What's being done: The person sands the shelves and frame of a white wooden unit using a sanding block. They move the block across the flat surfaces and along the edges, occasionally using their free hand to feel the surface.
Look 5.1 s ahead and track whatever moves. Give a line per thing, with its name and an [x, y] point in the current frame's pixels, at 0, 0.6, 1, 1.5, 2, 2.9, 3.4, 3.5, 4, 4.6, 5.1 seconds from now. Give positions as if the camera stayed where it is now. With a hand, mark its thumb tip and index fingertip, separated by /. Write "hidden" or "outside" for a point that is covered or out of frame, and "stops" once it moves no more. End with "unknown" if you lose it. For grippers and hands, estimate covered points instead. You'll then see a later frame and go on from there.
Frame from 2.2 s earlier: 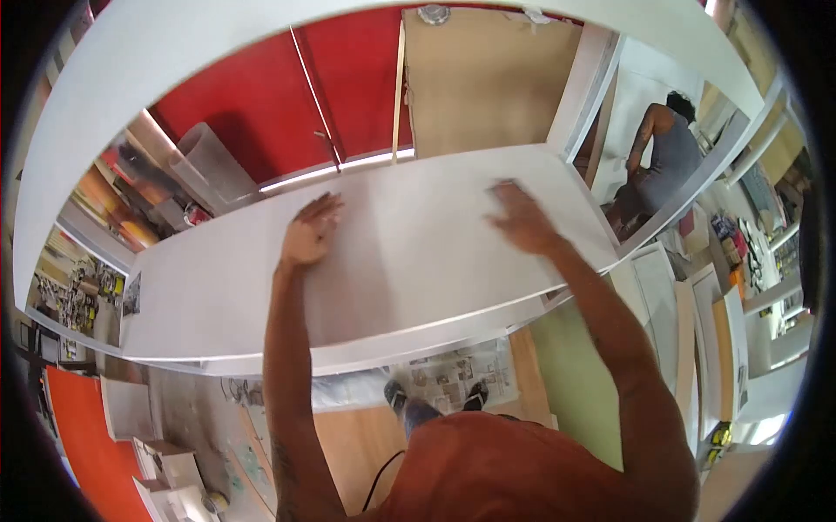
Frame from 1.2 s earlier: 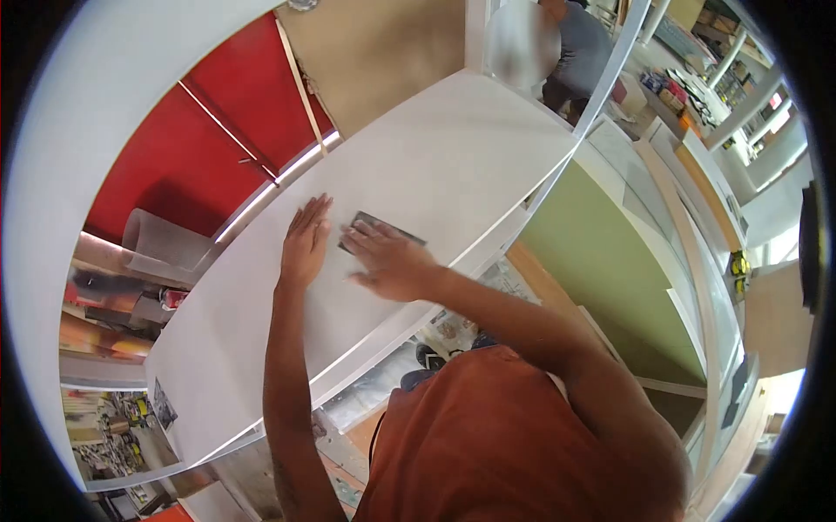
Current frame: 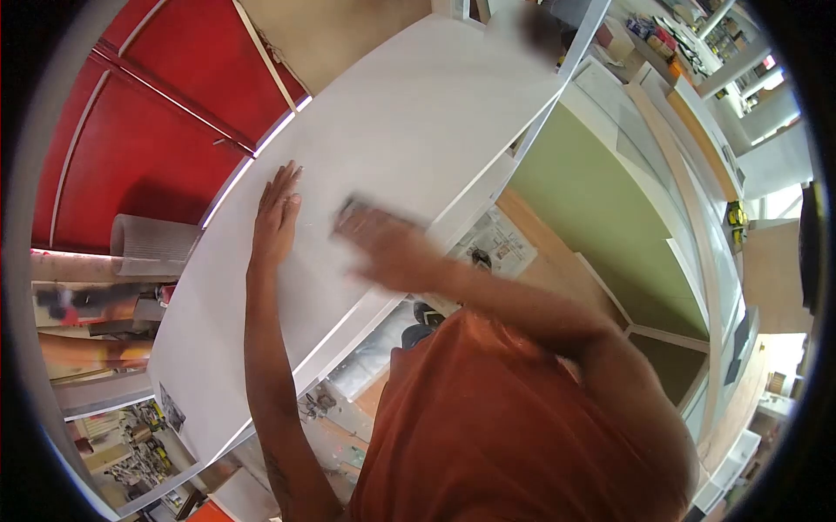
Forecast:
dark rectangular sanding block: [376, 227] [405, 192] [383, 184] [463, 102] [521, 59] [431, 194] [393, 214] [398, 209] [453, 178] [431, 182] [477, 137]
left hand: [295, 195]/[300, 169] [292, 192]/[294, 170] [290, 201]/[301, 175] [365, 331]/[350, 293] [370, 324]/[365, 293] [438, 214]/[443, 182] [397, 252]/[405, 204] [407, 247]/[411, 193] [473, 222]/[456, 158] [468, 207]/[424, 161] [500, 165]/[478, 121]
right hand: [354, 270]/[341, 228] [383, 232]/[375, 189] [346, 219]/[350, 178] [429, 128]/[432, 101] [484, 61]/[491, 43] [404, 239]/[396, 234] [587, 212]/[579, 201] [595, 237]/[589, 231] [546, 296]/[542, 298] [542, 237]/[533, 239] [552, 270]/[547, 272]

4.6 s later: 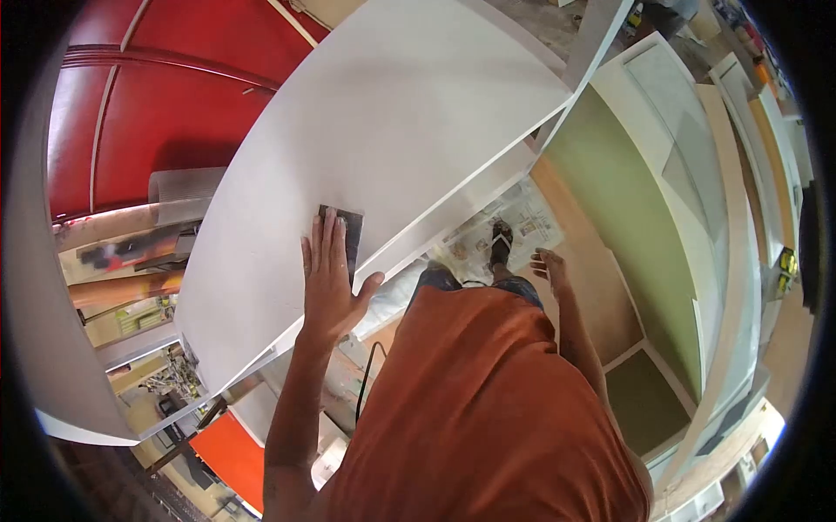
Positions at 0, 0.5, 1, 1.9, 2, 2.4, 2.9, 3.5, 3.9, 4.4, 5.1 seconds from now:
dark rectangular sanding block: [341, 243] [396, 192] [465, 140] [364, 253] [400, 189] [344, 216] [405, 189] [366, 241] [433, 163] [499, 110] [423, 169]
left hand: [384, 269]/[337, 215] [425, 228]/[400, 169] [475, 202]/[466, 121] [385, 298]/[367, 240] [430, 236]/[416, 177] [383, 251]/[358, 199] [437, 240]/[421, 175] [408, 278]/[388, 216] [470, 212]/[453, 144] [535, 161]/[521, 93] [461, 216]/[435, 156]
right hand: [542, 253]/[534, 250] [551, 284]/[547, 284] [543, 249]/[538, 249] [544, 268]/[540, 268] [543, 262]/[538, 261] [548, 275]/[544, 277] [541, 263]/[535, 264] [543, 265]/[538, 267] [531, 262]/[527, 263] [543, 263]/[539, 267] [529, 253]/[524, 255]

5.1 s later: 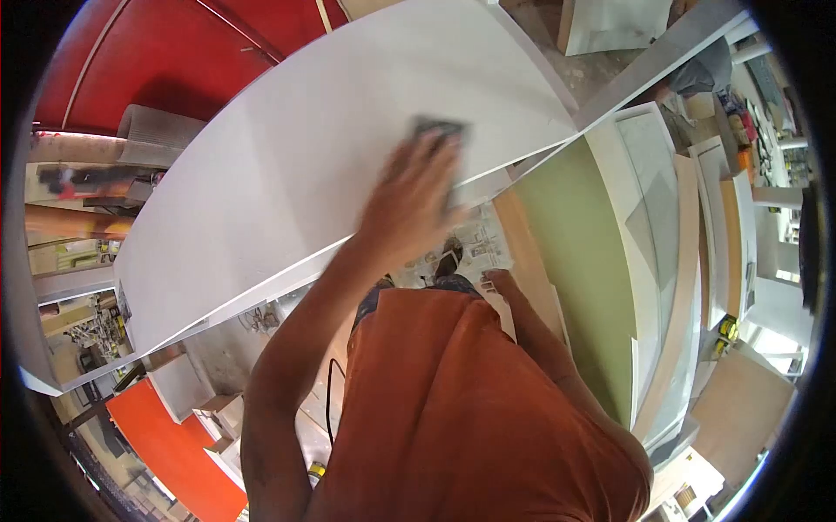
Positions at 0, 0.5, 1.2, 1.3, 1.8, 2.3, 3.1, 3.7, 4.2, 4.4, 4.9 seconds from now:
dark rectangular sanding block: [438, 159] [502, 119] [463, 152] [368, 197] [453, 154] [434, 160] [443, 158] [460, 162] [506, 135] [423, 164] [518, 122]
left hand: [460, 211]/[453, 150] [518, 171]/[516, 113] [483, 200]/[485, 142] [400, 244]/[388, 188] [474, 204]/[475, 146] [455, 212]/[450, 156] [465, 206]/[467, 147] [482, 212]/[479, 145] [526, 185]/[528, 122] [450, 208]/[439, 144] [538, 183]/[539, 108]
right hand: [485, 270]/[479, 271] [496, 268]/[492, 270] [485, 275]/[481, 277] [487, 275]/[482, 277] [487, 262]/[483, 264] [486, 276]/[482, 278] [487, 275]/[483, 275] [481, 284]/[483, 282] [464, 253]/[458, 249] [470, 252]/[462, 246] [582, 197]/[568, 174]

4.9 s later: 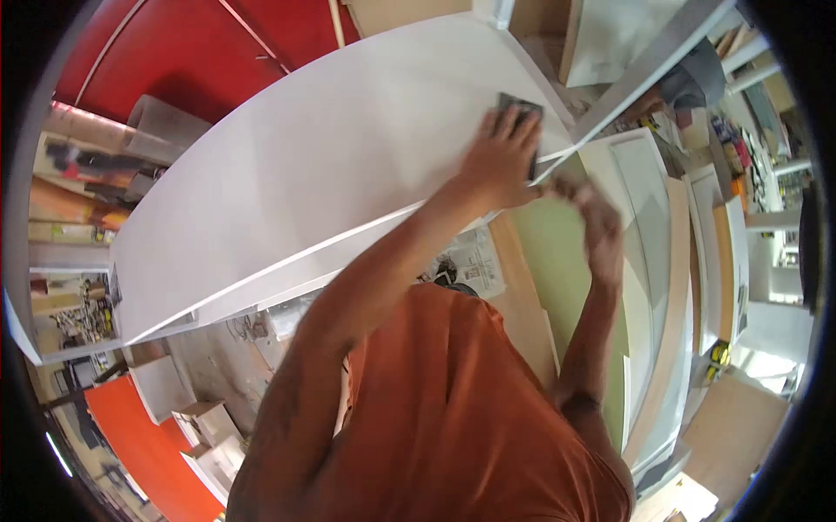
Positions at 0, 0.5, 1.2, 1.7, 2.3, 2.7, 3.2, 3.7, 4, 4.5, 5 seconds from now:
dark rectangular sanding block: [519, 132] [540, 106] [543, 93] [430, 98] [444, 71] [222, 181] [294, 86] [455, 24] [290, 111] [265, 142] [303, 97]
left hand: [536, 189]/[538, 119] [256, 253]/[244, 221] [227, 252]/[228, 229] [222, 254]/[221, 227] [228, 251]/[223, 224] [220, 251]/[193, 220] [245, 272]/[242, 241] [255, 275]/[256, 240] [241, 217]/[238, 183] [246, 139]/[238, 118] [215, 140]/[211, 126]
right hand: [576, 195]/[563, 178] [500, 121]/[520, 88] [494, 85]/[533, 65] [390, 128]/[414, 84] [406, 99]/[425, 59] [221, 205]/[222, 163] [272, 109]/[283, 78] [416, 33]/[427, 17] [293, 154]/[277, 117] [250, 196]/[241, 149] [285, 127]/[297, 94]

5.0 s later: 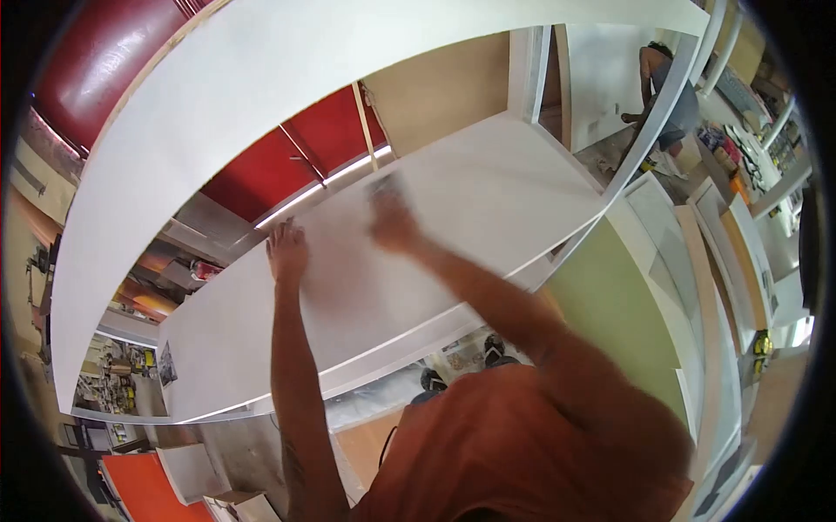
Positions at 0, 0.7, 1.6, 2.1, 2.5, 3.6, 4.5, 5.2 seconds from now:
dark rectangular sanding block: [385, 196] [321, 234] [526, 164] [511, 181] [362, 273] [424, 235] [290, 298] [226, 292]
left hand: [302, 231]/[293, 218] [290, 228]/[288, 219] [296, 228]/[291, 215] [313, 258]/[306, 233] [357, 371]/[362, 341] [302, 384]/[302, 370] [254, 365]/[241, 348] [233, 377]/[218, 370]
right hand: [371, 222]/[378, 193] [311, 256]/[319, 221] [495, 170]/[513, 151] [478, 206]/[489, 174] [356, 297]/[356, 255] [403, 261]/[409, 226] [303, 328]/[284, 300] [234, 311]/[219, 293]

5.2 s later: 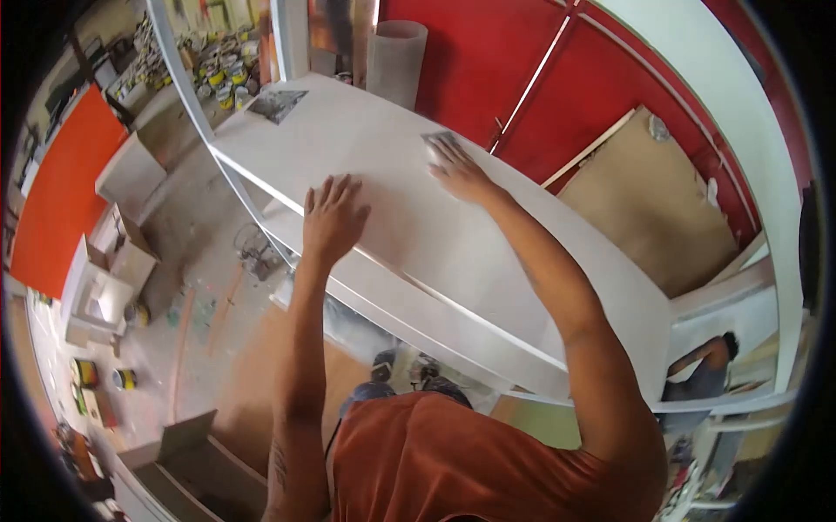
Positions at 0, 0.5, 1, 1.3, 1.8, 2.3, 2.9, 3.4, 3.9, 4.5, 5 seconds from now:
dark rectangular sanding block: [445, 149] [486, 158] [557, 204] [408, 121] [523, 183] [559, 209] [505, 176] [467, 146] [482, 158] [529, 181] [589, 222]
left hand: [367, 205]/[356, 179] [382, 190]/[357, 167] [377, 188]/[357, 169] [376, 189]/[358, 171] [374, 185]/[355, 168] [373, 185]/[357, 166] stops
right hand: [431, 167]/[435, 139] [471, 177]/[476, 142] [547, 220]/[544, 189] [393, 139]/[397, 108] [510, 197]/[513, 165] [547, 222]/[551, 193] [492, 193]/[497, 160] [454, 165]/[461, 134] [460, 176]/[469, 142] [506, 185]/[521, 164] [561, 227]/[567, 203]

